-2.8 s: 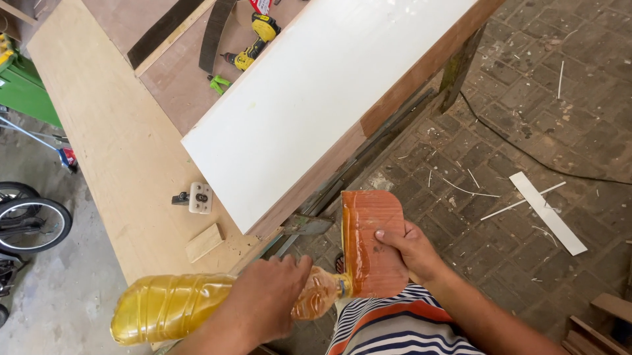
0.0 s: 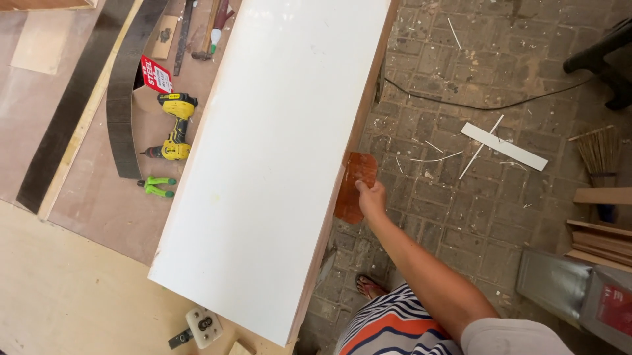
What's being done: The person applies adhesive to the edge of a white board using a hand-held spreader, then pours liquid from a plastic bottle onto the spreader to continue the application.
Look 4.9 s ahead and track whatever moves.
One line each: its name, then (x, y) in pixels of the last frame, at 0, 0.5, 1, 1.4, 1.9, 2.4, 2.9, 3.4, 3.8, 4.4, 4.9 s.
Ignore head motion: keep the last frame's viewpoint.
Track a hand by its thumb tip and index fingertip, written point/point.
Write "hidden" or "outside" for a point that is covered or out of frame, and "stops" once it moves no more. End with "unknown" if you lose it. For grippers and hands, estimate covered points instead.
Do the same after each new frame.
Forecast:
orange plastic spreader: (354, 187) (386, 178) (353, 197) (357, 194) (354, 196) (382, 200) (353, 207) (351, 204) (343, 221) (356, 198) (356, 193)
right hand: (356, 184)/(358, 185) (389, 173)/(393, 174) (357, 193)/(357, 198) (360, 189)/(358, 192) (356, 195)/(354, 197) (386, 194)/(390, 200) (355, 203)/(352, 202) (355, 201)/(351, 202) (342, 218)/(345, 214) (358, 195)/(357, 193) (359, 191)/(357, 191)

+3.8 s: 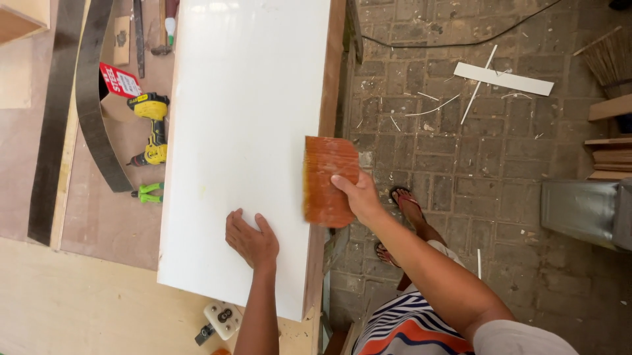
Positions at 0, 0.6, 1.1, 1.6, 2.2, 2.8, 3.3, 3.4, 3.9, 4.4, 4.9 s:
orange plastic spreader: (330, 181) (347, 160) (345, 154) (344, 158) (362, 178) (343, 207) (340, 208) (336, 212) (358, 221) (341, 240) (343, 238)
right hand: (327, 177)/(330, 173) (347, 156)/(346, 154) (347, 151)/(345, 152) (345, 155)/(345, 155) (361, 175)/(366, 174) (347, 204)/(346, 207) (342, 209)/(341, 210) (338, 216)/(337, 215) (363, 222)/(367, 225) (345, 237)/(343, 244) (345, 236)/(344, 243)

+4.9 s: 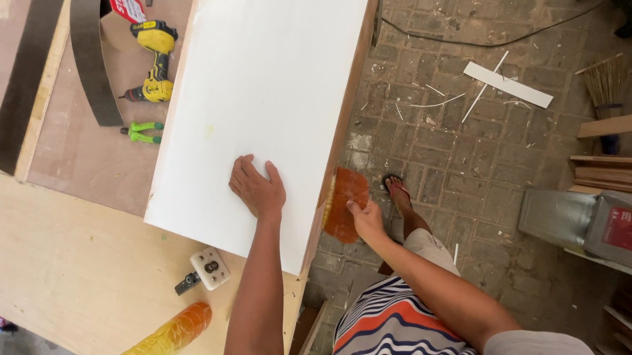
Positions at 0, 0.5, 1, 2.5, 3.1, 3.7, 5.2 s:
orange plastic spreader: (346, 204) (338, 212) (358, 215) (330, 241) (344, 231) (337, 229) (347, 205)
left hand: (266, 164)/(253, 159) (267, 163)/(253, 160) (253, 191)/(244, 181) (248, 208)/(238, 200) stops
right hand: (349, 202)/(346, 210) (344, 215)/(341, 218) (361, 219)/(368, 218) (337, 246)/(338, 231) (347, 233)/(350, 236) (341, 228)/(342, 232) (348, 203)/(352, 204)

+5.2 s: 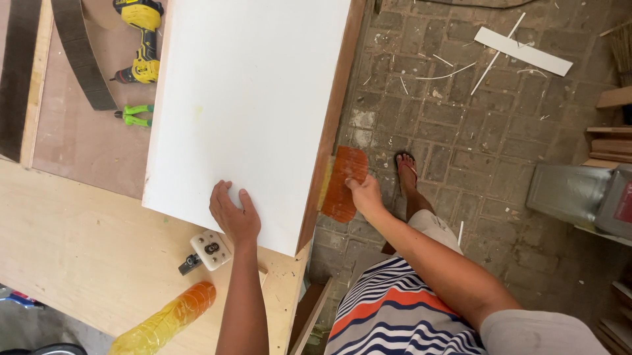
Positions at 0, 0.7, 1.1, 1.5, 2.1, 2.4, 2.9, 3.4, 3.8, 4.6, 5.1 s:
orange plastic spreader: (344, 183) (333, 191) (365, 147) (345, 156) (340, 157) (372, 92) (356, 116) (352, 114) (344, 97) (365, 74) (362, 68)
right hand: (344, 181)/(349, 182) (337, 191)/(336, 192) (366, 144)/(374, 153) (344, 153)/(344, 156) (343, 156)/(341, 162) (376, 89)/(379, 85) (360, 110)/(365, 116) (355, 110)/(366, 115) (352, 92)/(355, 96) (369, 68)/(372, 70) (368, 60)/(376, 65)

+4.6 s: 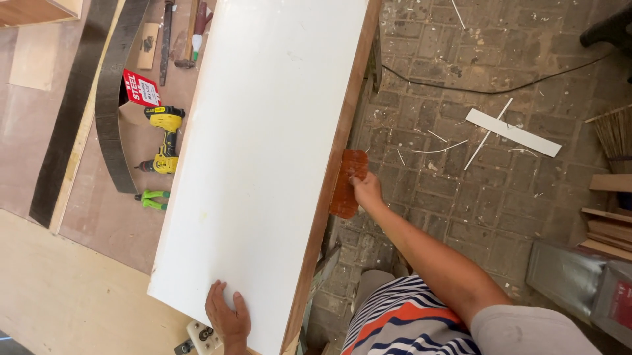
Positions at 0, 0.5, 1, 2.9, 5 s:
orange plastic spreader: (349, 183) (345, 183) (383, 108) (375, 113) (373, 74)
right hand: (353, 178)/(354, 181) (349, 177)/(357, 182) (393, 106)/(397, 101) (379, 105)/(384, 107) (377, 68)/(377, 74)

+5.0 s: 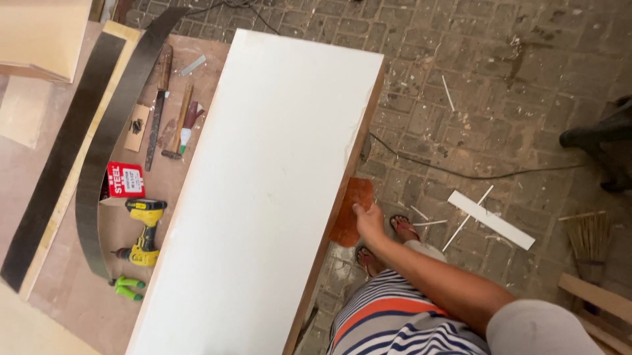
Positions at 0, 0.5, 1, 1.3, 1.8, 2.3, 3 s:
orange plastic spreader: (352, 211) (394, 167) (367, 182) (383, 129) outside outside hidden
right hand: (355, 209)/(355, 209) (399, 163)/(407, 160) (371, 175)/(368, 171) (403, 108)/(385, 100) outside outside (259, 137)/(255, 117)

